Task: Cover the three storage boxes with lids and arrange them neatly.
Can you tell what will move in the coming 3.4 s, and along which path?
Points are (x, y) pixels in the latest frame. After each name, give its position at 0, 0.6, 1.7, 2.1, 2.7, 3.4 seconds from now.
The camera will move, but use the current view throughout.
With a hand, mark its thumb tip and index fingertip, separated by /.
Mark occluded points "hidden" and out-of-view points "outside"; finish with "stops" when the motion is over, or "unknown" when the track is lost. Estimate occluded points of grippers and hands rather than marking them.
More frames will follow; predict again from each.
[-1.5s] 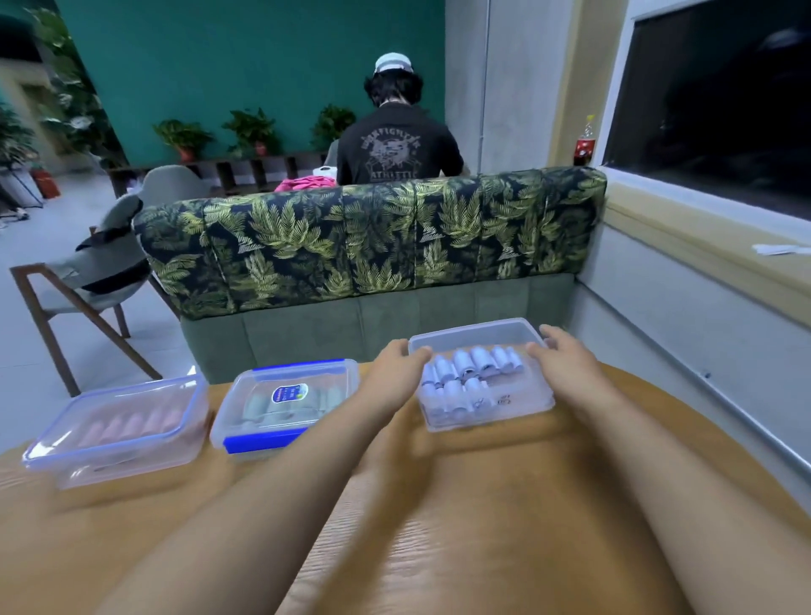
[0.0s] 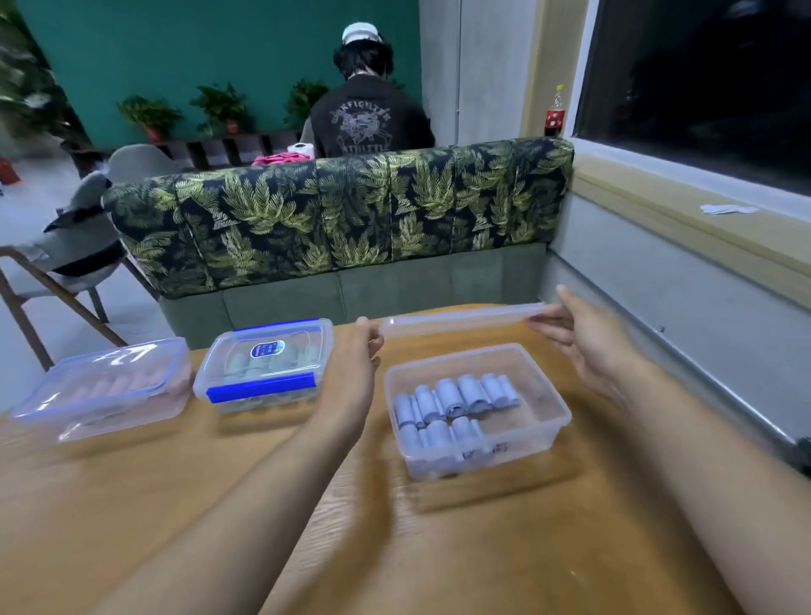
clear box with pale blue rolls: (475, 412) (475, 412) (469, 428) (464, 422) (436, 329) (417, 331)
plain translucent lid: (466, 318) (471, 409) (467, 412) (453, 411) (428, 311) (414, 311)
lidded box with blue clips: (266, 364) (266, 364) (266, 364) (266, 364) (283, 351) (270, 352)
left hand: (361, 324)/(386, 334) (398, 428)/(389, 401) (394, 375)/(399, 360) (276, 401)/(271, 381) (287, 361)/(275, 332) (204, 354)/(194, 331)
right hand: (554, 293)/(532, 315) (544, 399)/(540, 371) (448, 389)/(457, 352) (379, 420)/(422, 367) (382, 326)/(412, 300) (288, 349)/(284, 332)

